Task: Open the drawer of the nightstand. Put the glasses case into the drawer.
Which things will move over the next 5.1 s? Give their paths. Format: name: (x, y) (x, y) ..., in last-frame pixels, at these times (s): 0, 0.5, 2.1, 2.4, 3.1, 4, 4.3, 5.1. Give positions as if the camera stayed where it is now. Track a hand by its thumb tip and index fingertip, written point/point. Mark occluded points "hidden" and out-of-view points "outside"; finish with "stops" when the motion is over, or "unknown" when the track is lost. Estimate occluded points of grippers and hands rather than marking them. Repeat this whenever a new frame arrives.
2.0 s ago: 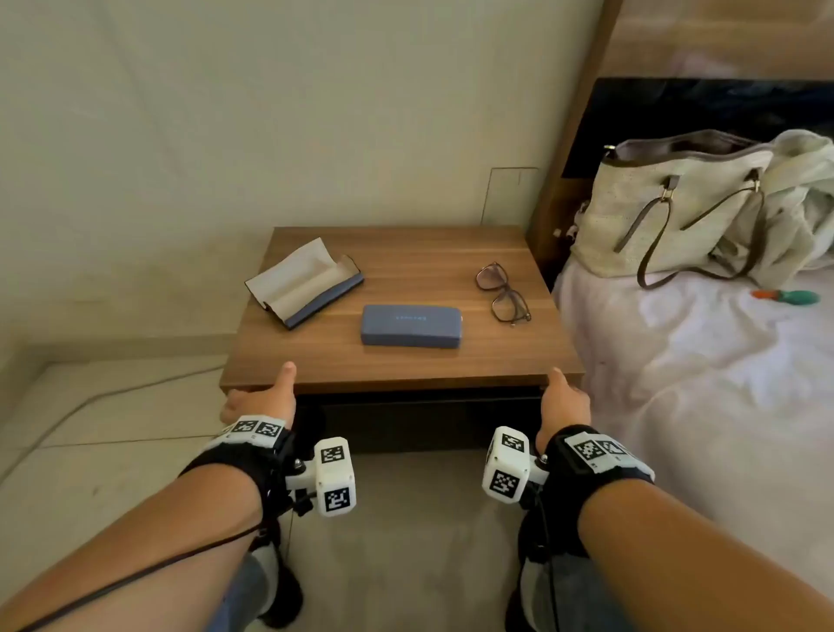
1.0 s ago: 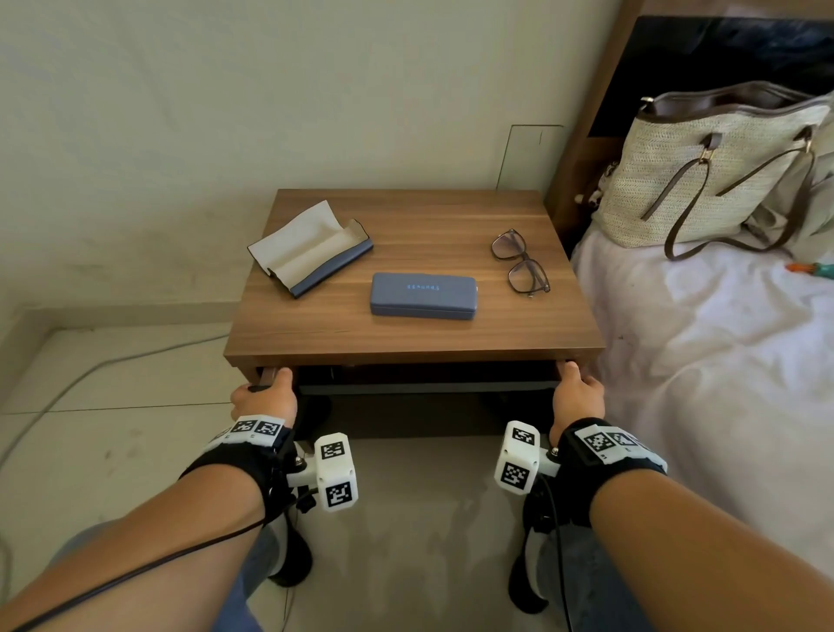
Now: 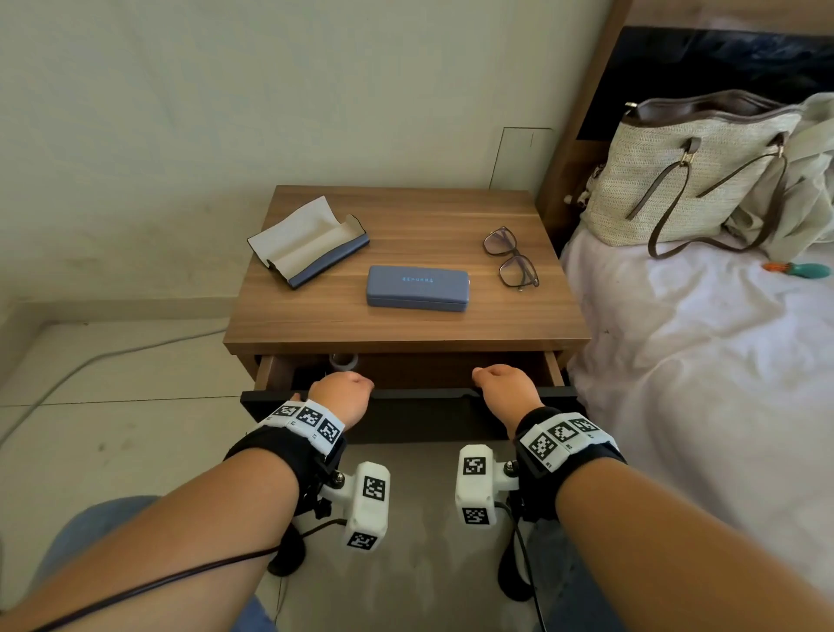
wooden drawer with black front: (414, 395) (414, 418) (418, 443) stops
blue-grey hard glasses case: (417, 288) (417, 288) (417, 288) (417, 288) (423, 295) (431, 392) (436, 402) (444, 392)
left hand: (355, 380)/(371, 384) (355, 442)/(351, 439) (357, 267)/(359, 272) (360, 257)/(361, 275) (374, 275)/(385, 282) (381, 372)/(376, 393) (394, 385)/(387, 401) (409, 374)/(406, 381)
right hand: (473, 367)/(467, 380) (486, 417)/(483, 427) (474, 285)/(482, 285) (467, 277)/(482, 273) (468, 299)/(472, 286) (476, 381)/(483, 385) (484, 400)/(486, 390) (481, 387)/(485, 392)

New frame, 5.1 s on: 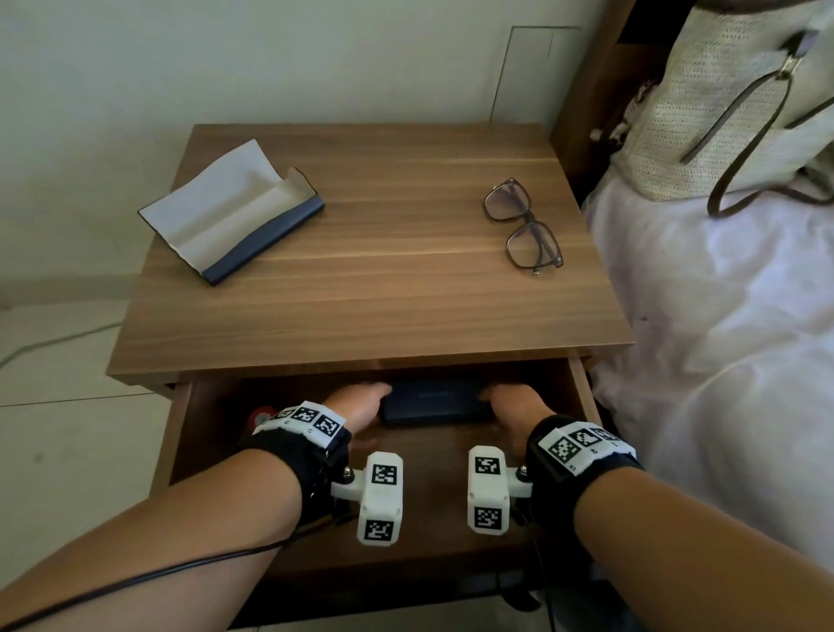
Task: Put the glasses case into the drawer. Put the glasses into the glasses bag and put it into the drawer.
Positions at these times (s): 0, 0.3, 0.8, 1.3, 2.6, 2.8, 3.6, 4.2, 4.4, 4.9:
black glasses pouch with pale lining: (235, 214) (235, 214) (235, 214) (235, 214) (238, 216) (280, 231) (366, 245) (375, 210) (370, 210) (393, 234)
left hand: (388, 384)/(385, 389) (392, 386)/(385, 389) (378, 392)/(378, 397) (344, 387)/(347, 403) (210, 282)/(208, 291) (205, 265)/(206, 264) (280, 203)/(287, 234) (370, 207)/(368, 211) (360, 197)/(359, 205) (358, 206)/(369, 225)
right hand: (482, 398)/(486, 399) (482, 399)/(484, 401) (462, 403)/(468, 400) (433, 380)/(424, 375) (387, 262)/(381, 273) (395, 249)/(393, 263) (429, 232)/(427, 255) (440, 223)/(422, 268) (498, 202)/(473, 237) (542, 193)/(540, 204)

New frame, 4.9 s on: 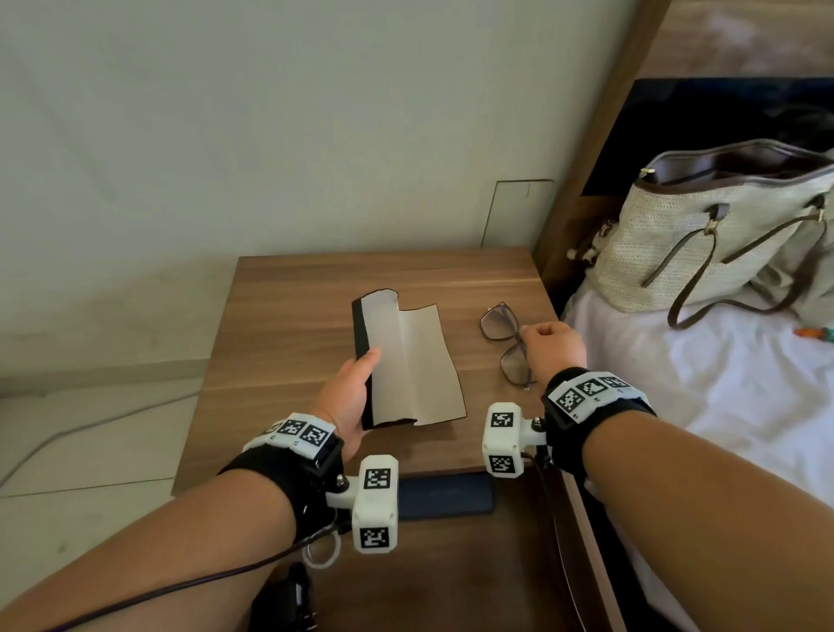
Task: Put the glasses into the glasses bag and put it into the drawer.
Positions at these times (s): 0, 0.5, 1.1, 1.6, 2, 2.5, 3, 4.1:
black glasses pouch with pale lining: (407, 362) (413, 365) (413, 377) (422, 432) (416, 461) (414, 471) (412, 474) (388, 500)
thin-framed eyeglasses: (509, 343) (504, 346) (477, 317) (448, 393) (426, 436) (419, 453) (381, 446) (394, 466)
left hand: (380, 349)/(387, 356) (384, 355)/(394, 361) (388, 372)/(394, 367) (412, 421)/(419, 409) (417, 453)/(440, 435) (412, 462)/(430, 440) (373, 462)/(397, 444) (374, 478)/(396, 461)
right hand: (526, 326)/(525, 332) (512, 336)/(510, 341) (488, 312)/(482, 317) (457, 385)/(457, 393) (433, 436)/(436, 434) (421, 450)/(425, 447) (479, 414)/(475, 432) (407, 496)/(415, 433)

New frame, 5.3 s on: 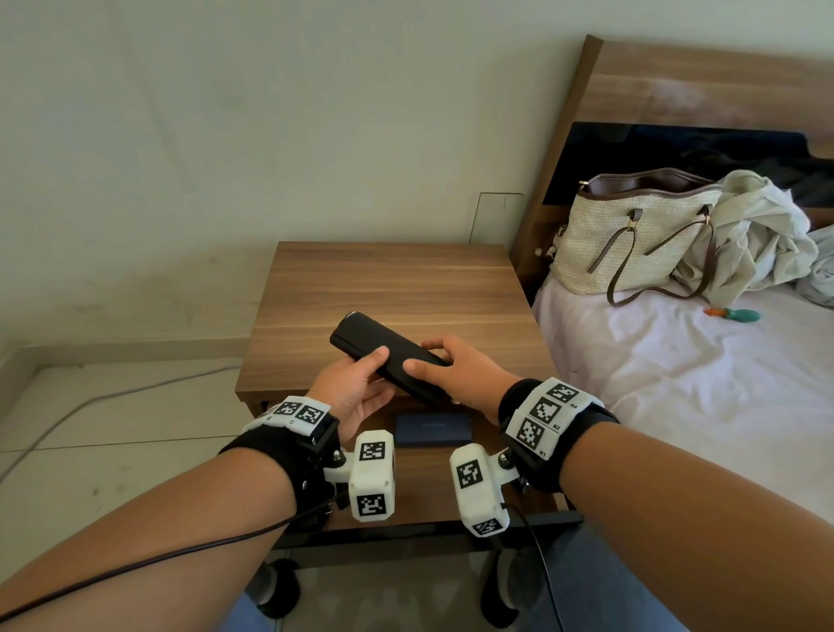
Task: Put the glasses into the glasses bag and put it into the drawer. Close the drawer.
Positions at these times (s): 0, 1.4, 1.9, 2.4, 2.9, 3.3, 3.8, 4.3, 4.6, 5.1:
wooden drawer with black front: (414, 482) (414, 482) (414, 482) (414, 482) (414, 482) (414, 482) (414, 482) (411, 474) (408, 475) (404, 459)
black glasses pouch with pale lining: (395, 358) (418, 432) (430, 457) (435, 468) stops
left hand: (386, 350)/(390, 351) (373, 424)/(366, 425) (395, 439)/(391, 455) (395, 445)/(385, 466) (402, 448)/(399, 466) (405, 441)/(393, 460) (391, 439)/(394, 462) (379, 487)/(374, 523) (377, 487)/(381, 536) (376, 453)/(382, 491)
right hand: (405, 362)/(417, 341) (468, 416)/(464, 417) (479, 427)/(471, 441) (476, 440)/(477, 457) (475, 442)/(479, 459) (475, 431)/(479, 451) (473, 426)/(461, 447) (473, 481)/(465, 525) (465, 492)/(453, 542) (462, 465)/(446, 499)

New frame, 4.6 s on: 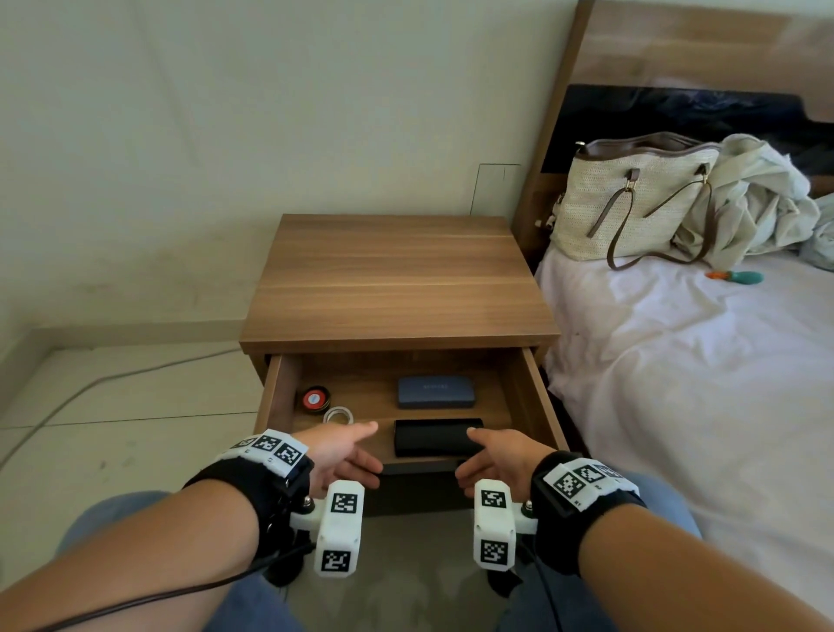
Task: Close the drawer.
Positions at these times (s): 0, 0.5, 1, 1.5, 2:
wooden drawer with black front: (409, 420) (406, 407) (405, 392) (404, 378) (403, 369)
left hand: (377, 424)/(382, 473) (376, 393)/(383, 433) (366, 373)/(365, 392) (362, 343)/(366, 375) (359, 331)/(365, 354)
right hand: (465, 434)/(455, 482) (463, 410)/(447, 444) (458, 374)/(449, 400) (456, 336)/(442, 377) (456, 324)/(440, 359)

